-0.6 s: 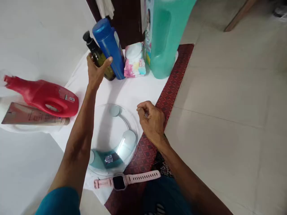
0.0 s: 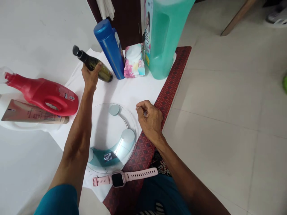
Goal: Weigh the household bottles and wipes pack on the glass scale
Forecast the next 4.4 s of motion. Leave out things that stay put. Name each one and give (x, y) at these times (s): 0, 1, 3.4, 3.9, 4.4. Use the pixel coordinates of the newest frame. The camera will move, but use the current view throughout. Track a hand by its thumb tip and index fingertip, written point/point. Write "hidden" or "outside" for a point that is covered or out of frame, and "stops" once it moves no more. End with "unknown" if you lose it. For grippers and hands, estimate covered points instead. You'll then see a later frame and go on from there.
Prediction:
dark olive pump bottle: hidden (84, 122) (64, 100) stops
blue plastic bottle: (111, 50) (111, 50) (111, 50) (109, 48) (59, 60)

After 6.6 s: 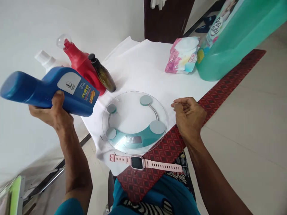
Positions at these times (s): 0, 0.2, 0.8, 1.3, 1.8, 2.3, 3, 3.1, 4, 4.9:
blue plastic bottle: (56, 91) (68, 95) (84, 96) stops
colorful wet wipes pack: (183, 56) (183, 56) (183, 56) (183, 56) (183, 56) (185, 51) (134, 104) (132, 114) (135, 115) (129, 80)
left hand: (63, 94)/(50, 91) (70, 96)/(59, 96) unknown

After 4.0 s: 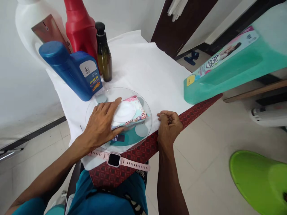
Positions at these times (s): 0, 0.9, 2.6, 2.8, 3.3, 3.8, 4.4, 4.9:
colorful wet wipes pack: (127, 113) (129, 74) (122, 73) stops
large translucent jug of green cleaner: (240, 60) (240, 60) (212, 40) (172, 42) (116, 70) (118, 76) (118, 76) (117, 83)
left hand: (126, 128)/(121, 98) (130, 76)/(123, 62) (260, 26)/(203, 59) (256, 37)/(159, 75) (129, 99)/(94, 108) (43, 89)/(73, 104) (80, 94)/(86, 110) (78, 96)/(83, 108)
right hand: (162, 115)/(160, 113) (163, 113)/(160, 113) (168, 113)/(162, 111) (167, 113)/(162, 111) (163, 114)/(161, 112) (162, 114)/(160, 113) (117, 128)/(114, 121) (70, 96)/(83, 115)

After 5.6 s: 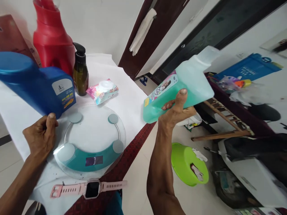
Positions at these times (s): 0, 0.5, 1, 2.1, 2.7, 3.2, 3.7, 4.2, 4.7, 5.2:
colorful wet wipes pack: (103, 91) (103, 91) (103, 91) (104, 102) (84, 133) (88, 130) (104, 118) (133, 97) (137, 97) (137, 97)
large translucent jug of green cleaner: (179, 90) (172, 92) (168, 95) stops
left hand: (54, 118)/(56, 127) (54, 116)/(56, 128) (53, 119)/(55, 132) (57, 123)/(53, 137) (59, 122)/(53, 136) (59, 120)/(57, 133) (59, 121)/(57, 131) (60, 121)/(57, 133) (60, 121)/(55, 134) (60, 121)/(55, 134)
right hand: (185, 88)/(173, 105) (178, 90)/(168, 100) unknown

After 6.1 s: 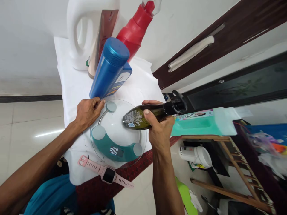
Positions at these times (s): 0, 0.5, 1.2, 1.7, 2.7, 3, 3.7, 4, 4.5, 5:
dark olive pump bottle: (146, 116) (147, 115) (147, 109) (182, 99) (174, 101) stops
blue plastic bottle: (110, 69) (110, 69) (110, 69) (110, 69) (110, 69) (114, 69) (107, 69) (151, 65) (157, 124) (175, 132)
left hand: (103, 102)/(96, 110) (103, 101)/(96, 109) (144, 128)/(143, 106) (174, 118)/(173, 99) (177, 119)/(176, 98) (139, 91)/(133, 68) (124, 80)/(106, 64) (169, 108)/(153, 88) (163, 138)/(149, 120) (173, 153)/(161, 101)
right hand: (145, 109)/(148, 103) (163, 123)/(161, 112) (162, 140)/(155, 146) (166, 142)/(157, 147) (165, 142)/(156, 147) (164, 141)/(156, 147) (164, 141)/(155, 146) (165, 141)/(157, 146) (168, 142)/(158, 146) (169, 143)/(159, 147)

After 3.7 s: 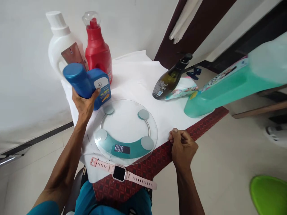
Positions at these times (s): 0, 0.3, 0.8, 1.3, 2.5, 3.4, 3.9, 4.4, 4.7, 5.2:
blue plastic bottle: (90, 85) (92, 71) (140, 111) (149, 113) (186, 84) (190, 86) stops
red detergent bottle: (98, 54) (98, 54) (98, 54) (98, 54) (98, 54) (98, 54) (98, 54) (101, 55) (101, 55) (122, 79)
left hand: (98, 88)/(84, 84) (120, 94)/(104, 86) (150, 123)/(133, 110) (132, 133)/(117, 92) (192, 96)/(180, 81) (128, 93)/(120, 86) (97, 88)/(86, 82) (102, 62)/(98, 68) (103, 58)/(94, 73) (118, 97)/(104, 111)
right hand: (174, 127)/(171, 136) (175, 126)/(171, 135) (179, 127)/(172, 135) (180, 127)/(173, 135) (185, 128)/(178, 137) (178, 128)/(173, 135) (175, 125)/(172, 134) (178, 125)/(173, 135) (180, 125)/(174, 135) (181, 125)/(175, 135)

